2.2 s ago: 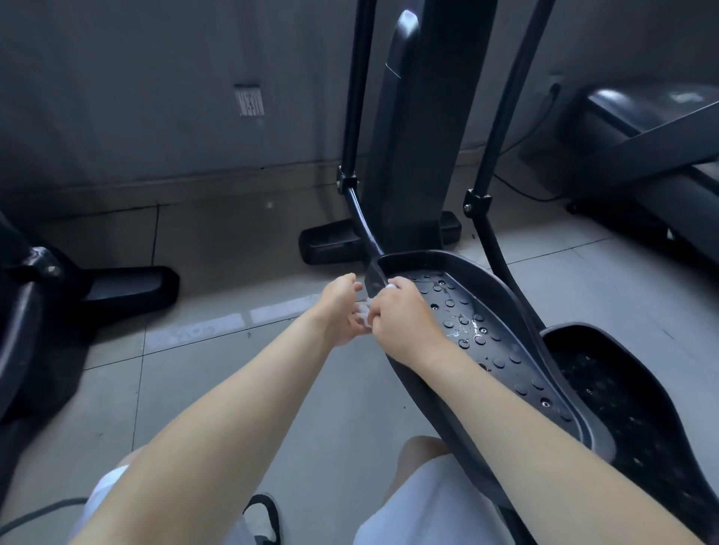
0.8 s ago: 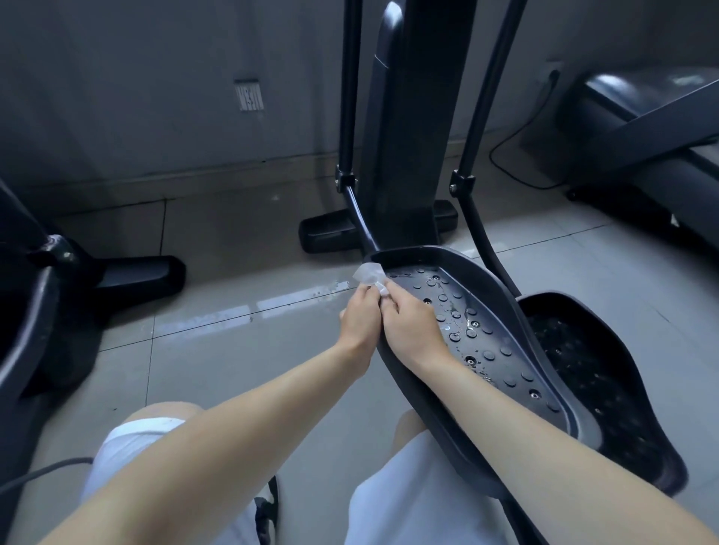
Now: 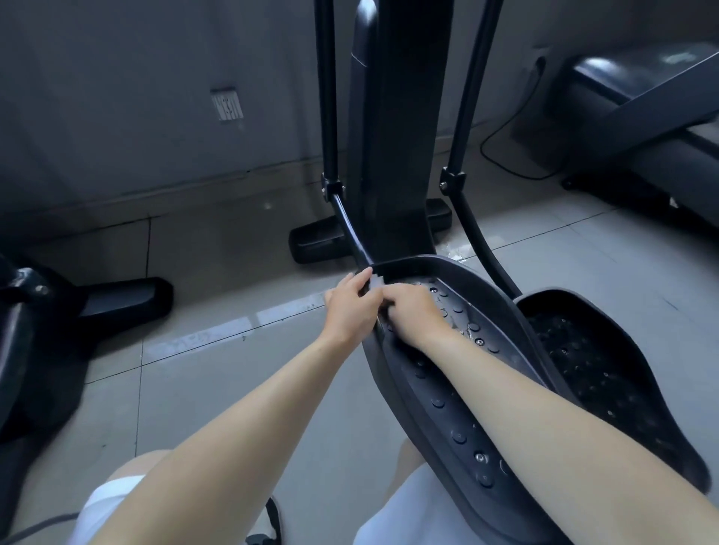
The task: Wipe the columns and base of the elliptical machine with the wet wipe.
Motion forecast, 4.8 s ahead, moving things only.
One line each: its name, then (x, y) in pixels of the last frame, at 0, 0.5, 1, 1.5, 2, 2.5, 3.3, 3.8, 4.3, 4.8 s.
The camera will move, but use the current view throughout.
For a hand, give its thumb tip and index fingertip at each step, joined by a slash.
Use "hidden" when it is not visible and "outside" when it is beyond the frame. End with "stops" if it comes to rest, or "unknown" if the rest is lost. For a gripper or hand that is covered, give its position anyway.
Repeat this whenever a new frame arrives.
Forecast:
white wet wipe: (376, 282) (419, 270) (438, 274) (433, 279) (391, 291) (384, 305) (455, 296) (404, 314) (397, 308) (427, 270)
black studded elliptical pedal: (472, 388) (464, 389) (466, 389) (468, 389) (464, 385) (464, 384) (451, 381) (453, 384) (448, 379) (418, 336)
left hand: (372, 294)/(369, 268) (369, 293)/(372, 264) (372, 294)/(372, 266) (370, 294)/(371, 266) (368, 293)/(370, 266) (371, 296)/(373, 269) (378, 300)/(393, 291) (388, 330)/(395, 297) (379, 317)/(397, 293) (361, 278)/(376, 261)
right hand: (393, 301)/(377, 303) (420, 296)/(414, 275) (441, 299)/(430, 298) (428, 309)/(412, 313) (412, 324)/(384, 308) (401, 334)/(365, 322) (478, 337)/(449, 294) (434, 350)/(401, 352) (425, 333)/(400, 333) (452, 287)/(434, 289)

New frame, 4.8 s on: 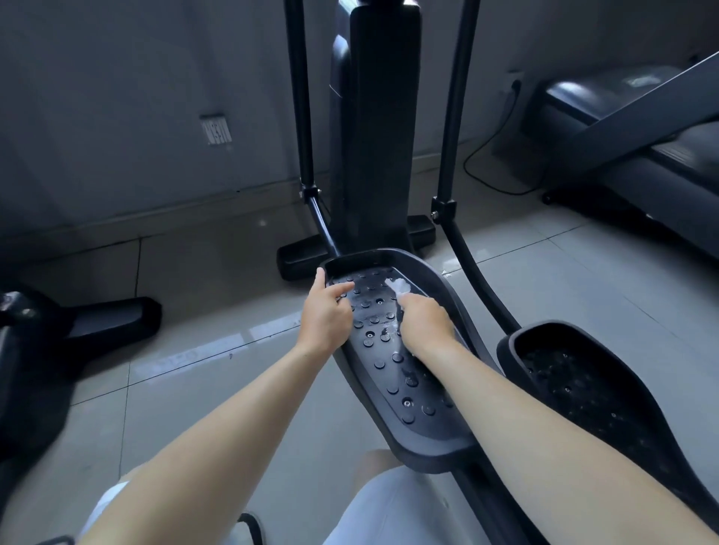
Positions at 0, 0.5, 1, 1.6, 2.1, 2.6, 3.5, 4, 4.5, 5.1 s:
white wet wipe: (399, 288) (391, 269) (379, 263) (372, 266) (345, 273) (350, 299) (408, 332) (393, 311) (401, 320) (382, 294)
black studded elliptical pedal: (395, 351) (379, 318) (369, 305) (364, 299) (362, 301) (371, 322) (377, 367) (376, 368) (373, 365) (372, 355)
left hand: (335, 298)/(350, 280) (326, 271)/(337, 259) (326, 282)/(323, 248) (325, 281)/(322, 248) (327, 286)/(333, 269) (331, 305)/(337, 305) (341, 347)/(351, 344) (346, 348)/(358, 338) (344, 333)/(352, 329) (347, 327)/(362, 301)
right hand: (421, 304)/(406, 306) (415, 297)/(399, 294) (400, 291)/(383, 285) (389, 293)/(375, 292) (350, 296)/(337, 291) (360, 328)/(344, 301) (405, 358)/(403, 337) (386, 345)/(402, 316) (391, 349)/(399, 331) (380, 323)/(385, 303)

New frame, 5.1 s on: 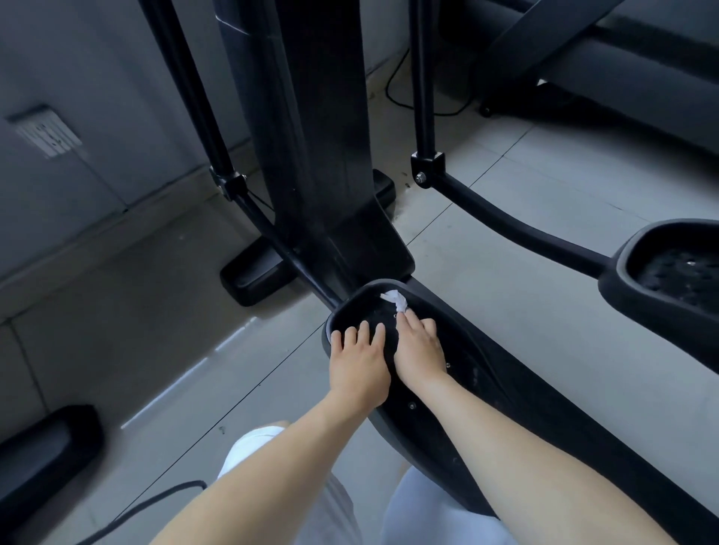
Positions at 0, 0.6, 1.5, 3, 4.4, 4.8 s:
white wet wipe: (395, 300) (396, 291) (385, 275) (448, 326) (496, 406) (505, 427)
black studded elliptical pedal: (421, 388) (419, 388) (426, 390) (436, 397) (448, 417) (458, 428)
left hand: (374, 363)/(377, 321) (374, 356)/(372, 311) (366, 333)/(379, 292) (437, 386)/(444, 353) (455, 417)/(460, 388) (495, 437)/(513, 412)
right hand: (409, 339)/(401, 310) (406, 319)/(396, 299) (382, 286)/(378, 283) (464, 334)/(457, 314) (505, 421)/(490, 408) (501, 446)/(490, 409)

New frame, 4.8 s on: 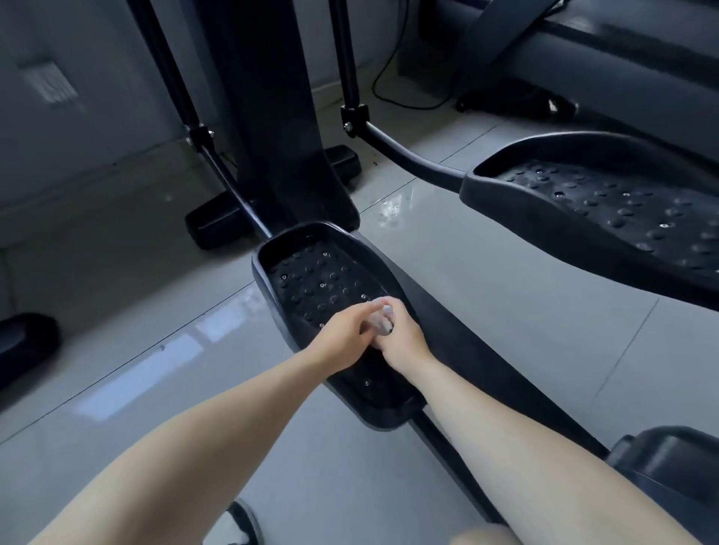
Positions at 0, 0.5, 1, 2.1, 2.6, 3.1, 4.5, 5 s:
white wet wipe: (381, 320) (368, 280) (410, 332) (403, 316) (389, 305) (413, 335) (323, 290) (352, 326)
black studded elliptical pedal: (339, 318) (347, 324) (352, 330) (352, 331) (350, 329) (350, 330) (347, 330) (355, 333)
left hand: (369, 326)/(390, 307) (357, 305)/(363, 299) (394, 351)/(406, 355) (377, 336)/(409, 315) (364, 324)/(381, 312) (396, 349)/(411, 345) (324, 309)/(329, 275) (343, 336)/(349, 324)
right hand: (376, 336)/(372, 305) (429, 350)/(421, 311) (434, 349)/(423, 310) (436, 353)/(426, 311) (435, 352)/(424, 310) (435, 348)/(427, 311) (415, 344)/(400, 304) (359, 330)/(351, 314)

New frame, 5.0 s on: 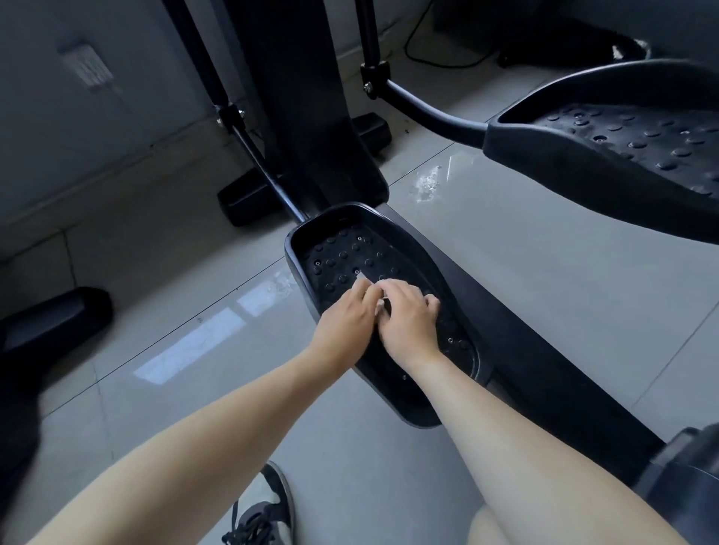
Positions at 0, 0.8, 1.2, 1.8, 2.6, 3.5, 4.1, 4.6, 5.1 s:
white wet wipe: (376, 301) (370, 258) (367, 271) (361, 341) (393, 328) (421, 352) (416, 378) (424, 388) (491, 376)
left hand: (368, 311)/(374, 300) (339, 298)/(343, 299) (332, 292)/(343, 275) (336, 328)/(320, 293) (352, 345)/(348, 325) (386, 366)/(395, 332) (409, 397)/(408, 350) (396, 375)/(409, 335) (415, 395)/(427, 354)
right hand: (384, 305)/(375, 289) (373, 276)/(375, 243) (376, 292)/(362, 274) (373, 354)/(360, 359) (399, 345)/(396, 350) (434, 379)/(419, 362) (424, 409)/(406, 404) (434, 409)/(422, 399) (496, 400)/(484, 388)

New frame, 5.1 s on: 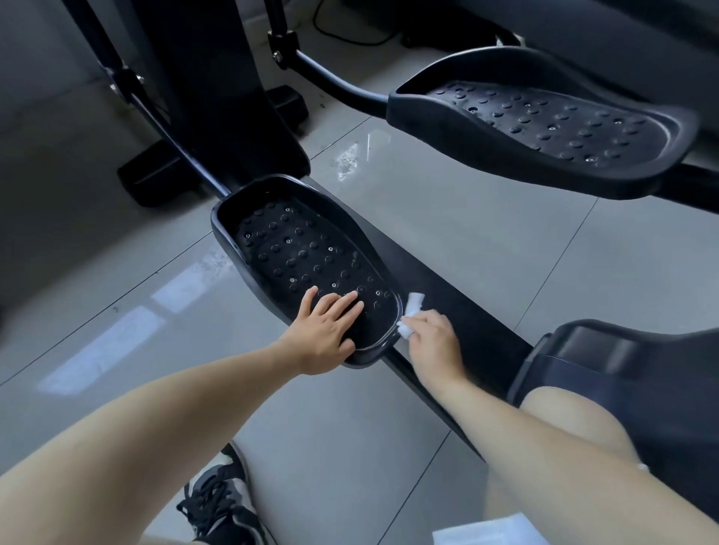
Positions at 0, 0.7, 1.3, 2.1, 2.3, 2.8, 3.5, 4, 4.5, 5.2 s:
white wet wipe: (410, 314) (376, 337) (390, 280) (300, 320) (309, 330) (340, 337) (359, 292) (343, 336) (356, 299) (399, 345)
black studded elliptical pedal: (309, 265) (311, 265) (310, 263) (318, 268) (318, 267) (318, 268) (295, 258) (299, 259) (311, 264) (303, 260)
left hand: (348, 336)/(357, 304) (352, 334)/(359, 300) (350, 330)/(356, 295) (275, 326)/(282, 290) (277, 323)/(285, 285) (293, 305)/(297, 287) (300, 300)/(298, 258) (315, 319)/(331, 275) (320, 299)/(320, 276) (374, 351)/(387, 338)
right hand: (415, 332)/(406, 325) (374, 347)/(372, 352) (398, 289)/(381, 278) (311, 327)/(302, 327) (322, 329)/(315, 332) (358, 337)/(349, 335) (374, 309)/(361, 308) (358, 355)/(351, 363) (367, 313)/(355, 298) (410, 373)/(394, 376)

